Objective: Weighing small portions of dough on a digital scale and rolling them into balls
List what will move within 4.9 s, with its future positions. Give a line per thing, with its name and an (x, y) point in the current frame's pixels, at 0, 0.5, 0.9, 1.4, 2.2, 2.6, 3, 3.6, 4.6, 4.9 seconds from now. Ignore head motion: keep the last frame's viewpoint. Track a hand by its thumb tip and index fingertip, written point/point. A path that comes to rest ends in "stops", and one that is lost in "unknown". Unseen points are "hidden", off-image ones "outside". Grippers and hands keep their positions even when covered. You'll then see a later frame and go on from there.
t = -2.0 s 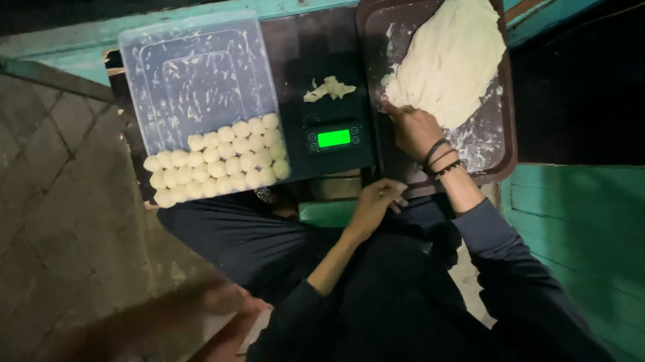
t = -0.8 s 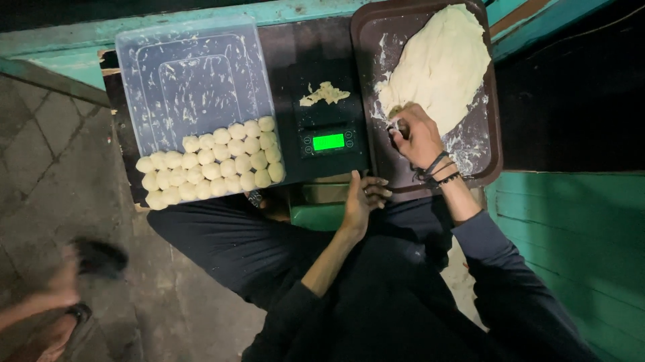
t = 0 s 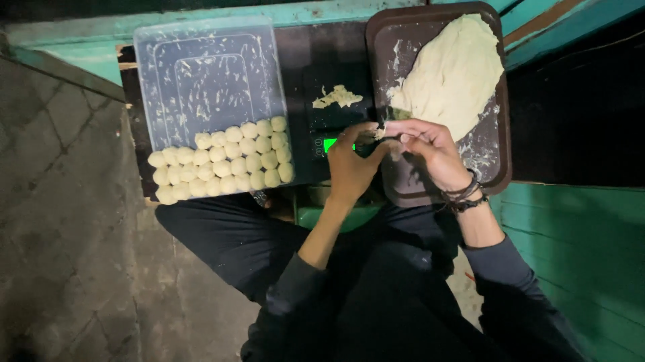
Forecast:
left hand: (393, 145)/(377, 127) (356, 106)/(349, 100) (351, 103)/(343, 87) (328, 84)/(322, 80) (383, 192)/(383, 192) (352, 175)/(392, 183) (350, 173)/(390, 180) (372, 169)/(378, 174) (359, 107)/(357, 107) (351, 92)/(344, 89)
right hand: (404, 139)/(389, 125) (415, 131)/(411, 116) (431, 133)/(428, 121) (439, 129)/(446, 128) (390, 130)/(384, 114) (391, 131)/(383, 120) (386, 130)/(383, 125) (409, 137)/(406, 133) (425, 134)/(403, 129) (434, 135)/(416, 133)

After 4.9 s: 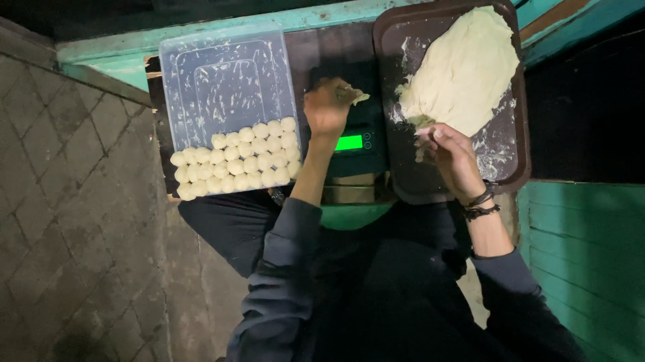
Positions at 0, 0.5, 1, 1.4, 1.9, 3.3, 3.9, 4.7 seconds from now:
left hand: (356, 93)/(350, 91) (352, 99)/(348, 91) (346, 87)/(348, 77) (357, 96)/(347, 81) (350, 91)/(349, 79) (355, 94)/(349, 80) (340, 86)/(341, 72) (338, 100)/(345, 78)
right hand: (437, 134)/(419, 132) (437, 133)/(425, 134) (438, 131)/(427, 133) (437, 134)/(430, 137) (440, 133)/(431, 137) (439, 135)/(430, 136) (442, 134)/(435, 135) (442, 134)/(439, 135)

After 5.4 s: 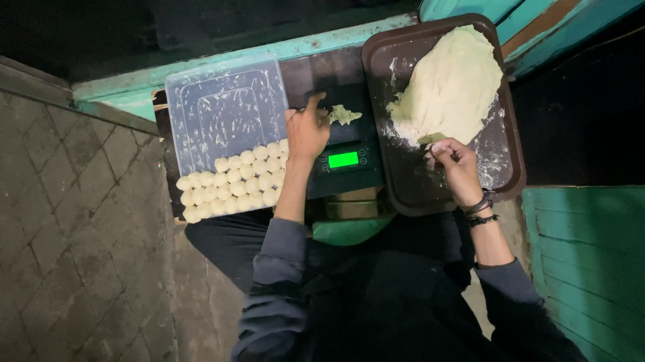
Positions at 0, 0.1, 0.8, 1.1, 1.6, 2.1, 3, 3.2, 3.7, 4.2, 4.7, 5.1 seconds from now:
left hand: (324, 118)/(327, 95) (313, 117)/(314, 96) (388, 189)/(409, 199) (357, 188)/(399, 198) (367, 186)/(400, 202) (340, 191)/(372, 194) (339, 196)/(393, 195) (341, 195)/(393, 197) (350, 194)/(401, 199) (344, 197)/(397, 195) (353, 195)/(405, 197) (355, 196)/(404, 198)
right hand: (433, 148)/(431, 150) (433, 147)/(433, 149) (399, 147)/(385, 127) (400, 150)/(392, 137) (387, 149)/(395, 150) (395, 125)/(392, 126) (390, 154)/(390, 144) (394, 153)/(392, 149) (397, 139)/(392, 137) (402, 149)/(394, 141) (398, 139)/(400, 139) (399, 145)/(396, 137)

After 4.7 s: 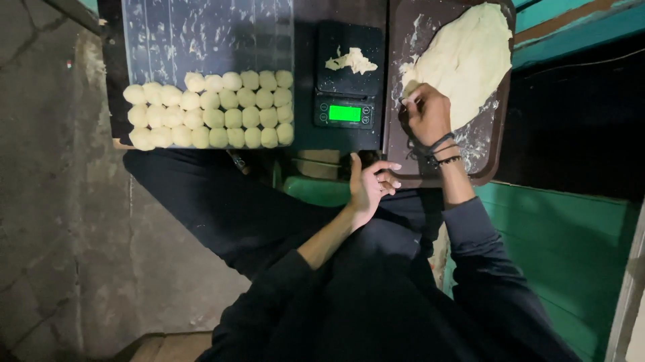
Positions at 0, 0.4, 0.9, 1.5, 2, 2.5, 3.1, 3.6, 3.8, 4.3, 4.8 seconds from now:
left hand: (347, 153)/(398, 164) (349, 154)/(398, 164) (345, 159)/(397, 166) (358, 148)/(388, 163) (363, 146)/(383, 157) (375, 148)/(383, 150) (392, 138)/(390, 126) (371, 110)/(370, 107) (341, 61)/(349, 55) (351, 43)/(352, 43) (351, 46)/(362, 41)
right hand: (406, 101)/(408, 102) (404, 108)/(403, 99) (407, 110)/(403, 100) (419, 96)/(422, 94) (407, 102)/(416, 93) (420, 115)/(420, 101) (399, 133)/(391, 129) (406, 122)/(408, 115) (435, 114)/(437, 110) (454, 116)/(457, 112) (440, 115)/(444, 109)

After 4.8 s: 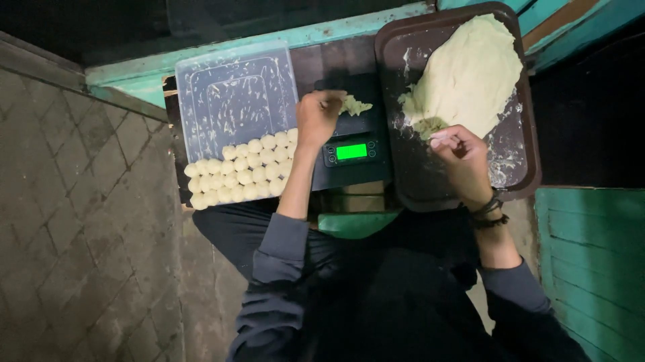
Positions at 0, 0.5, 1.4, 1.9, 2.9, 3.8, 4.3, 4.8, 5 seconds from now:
left hand: (336, 102)/(346, 95) (335, 106)/(340, 98) (334, 106)/(343, 96) (247, 147)/(247, 136) (325, 184)/(321, 176) (400, 195)/(381, 179) (400, 197)/(372, 180) (398, 188)/(369, 172) (382, 169)/(358, 144)
right hand: (432, 144)/(435, 137) (436, 143)/(439, 138) (424, 139)/(426, 135) (409, 112)/(417, 107) (429, 132)/(424, 113) (494, 139)/(423, 106) (499, 131)/(420, 109) (491, 123)/(416, 107) (489, 107)/(425, 96)

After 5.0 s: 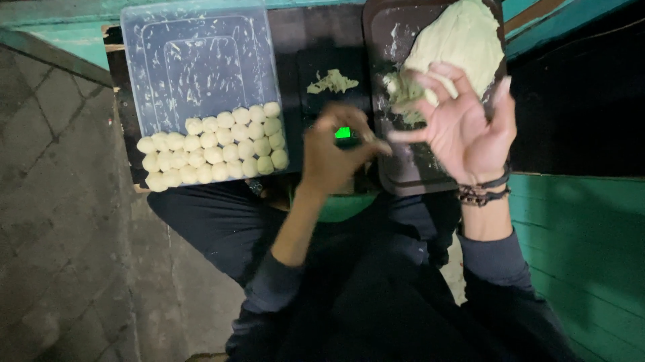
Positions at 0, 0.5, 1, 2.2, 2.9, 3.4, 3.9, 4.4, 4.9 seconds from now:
small portion of dough: (333, 82) (333, 82) (333, 82) (333, 82) (329, 77) (317, 81) (318, 80) stops
left hand: (383, 143)/(359, 115) (328, 71)/(333, 52) (334, 81)/(335, 65) (326, 83)/(331, 60) (285, 74)/(279, 63) (293, 133)/(291, 123) (300, 155)/(302, 149) stops
right hand: (509, 80)/(438, 64) (517, 78)/(464, 66) (524, 81)/(475, 70) (471, 87)/(449, 77) (344, 83)/(335, 61) (338, 86)/(326, 84) (313, 93)/(298, 83) (309, 89)/(312, 89) (332, 71)/(324, 63)

